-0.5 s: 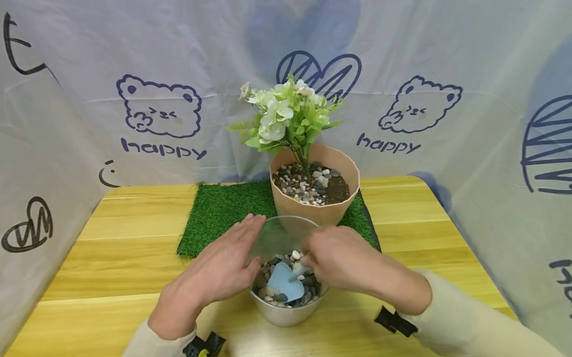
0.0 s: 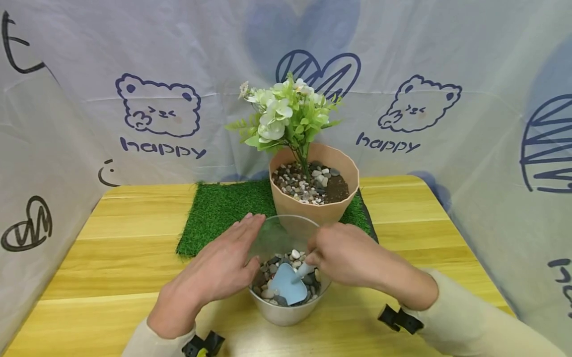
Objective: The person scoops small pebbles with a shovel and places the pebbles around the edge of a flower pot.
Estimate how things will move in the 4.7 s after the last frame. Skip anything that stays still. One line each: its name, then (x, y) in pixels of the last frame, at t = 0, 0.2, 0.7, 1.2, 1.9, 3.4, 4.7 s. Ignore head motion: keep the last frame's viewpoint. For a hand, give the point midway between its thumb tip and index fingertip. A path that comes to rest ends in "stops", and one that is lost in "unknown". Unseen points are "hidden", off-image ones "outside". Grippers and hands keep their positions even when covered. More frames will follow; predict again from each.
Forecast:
light blue plastic shovel: (292, 281) (292, 282) (291, 283) (288, 286) (289, 283) (304, 270) (359, 165)
right hand: (305, 261) (304, 261) (306, 265) (300, 264) (305, 257) (333, 244) (380, 155)

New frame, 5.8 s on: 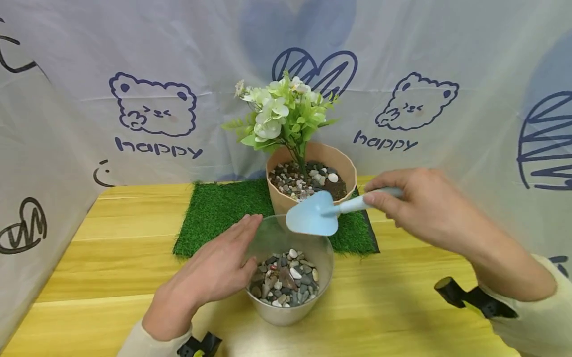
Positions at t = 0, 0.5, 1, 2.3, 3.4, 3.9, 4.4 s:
light blue plastic shovel: (328, 211) (292, 248) (284, 248) (281, 253) (275, 265) (278, 271) (278, 276)
right hand: (357, 197) (308, 239) (307, 238) (304, 243) (289, 260) stops

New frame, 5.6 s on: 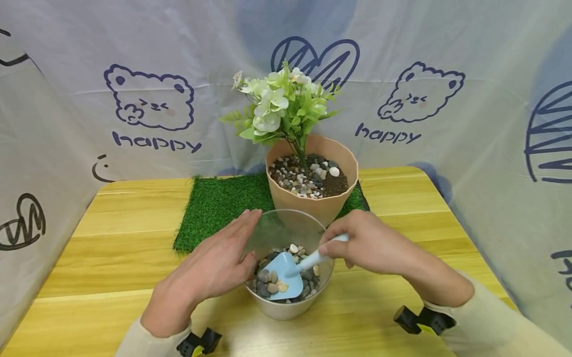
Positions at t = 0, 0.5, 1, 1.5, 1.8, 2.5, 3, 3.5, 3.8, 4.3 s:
light blue plastic shovel: (294, 271) (302, 269) (306, 267) (314, 258) (324, 241) (364, 172) (368, 166) (366, 162) (357, 161) (321, 191)
right hand: (318, 249) (329, 245) (334, 244) (344, 236) (355, 222) (389, 166) (387, 158) (382, 152) (378, 154) (350, 186)

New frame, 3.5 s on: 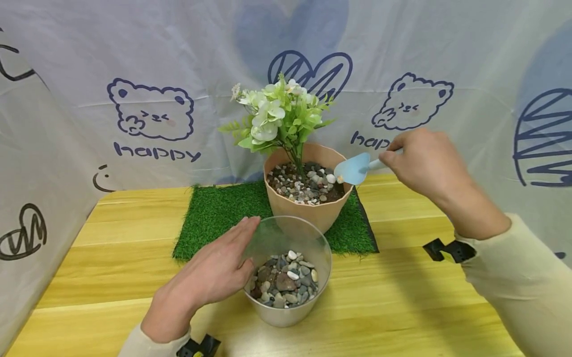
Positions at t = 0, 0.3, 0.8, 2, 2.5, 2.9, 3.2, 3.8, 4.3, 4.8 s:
light blue plastic shovel: (360, 168) (352, 167) (317, 197) (283, 241) (285, 251) (301, 256) (294, 254) (291, 257) (294, 261) (297, 266)
right hand: (375, 159) (372, 160) (344, 190) (301, 244) (303, 249) (310, 239) (308, 240) (300, 242) (292, 236) (296, 240)

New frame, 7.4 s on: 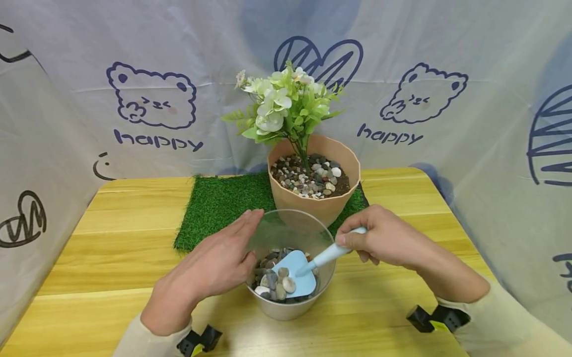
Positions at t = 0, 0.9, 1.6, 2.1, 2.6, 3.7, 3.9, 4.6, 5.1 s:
light blue plastic shovel: (304, 270) (314, 256) (329, 239) (368, 175) (379, 167) (387, 163) (387, 163) (310, 234) (293, 253)
right hand: (333, 240) (344, 232) (365, 218) (402, 164) (405, 159) (409, 151) (409, 150) (334, 221) (307, 244)

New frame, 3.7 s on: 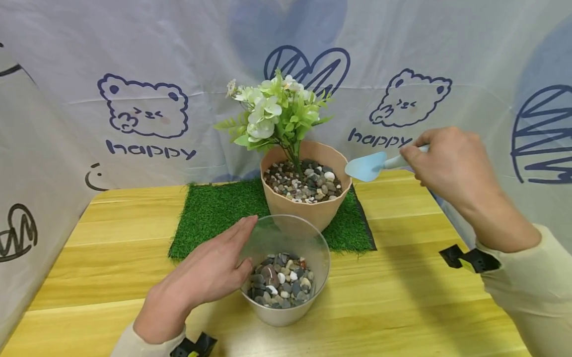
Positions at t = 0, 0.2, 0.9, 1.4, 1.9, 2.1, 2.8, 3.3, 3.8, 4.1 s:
light blue plastic shovel: (376, 166) (376, 166) (303, 237) (287, 257) (272, 259) (270, 266) (277, 274) (283, 283) stops
right hand: (397, 154) (397, 153) (326, 224) (300, 247) (289, 249) (287, 251) (293, 256) (293, 261) (293, 259) (295, 255)

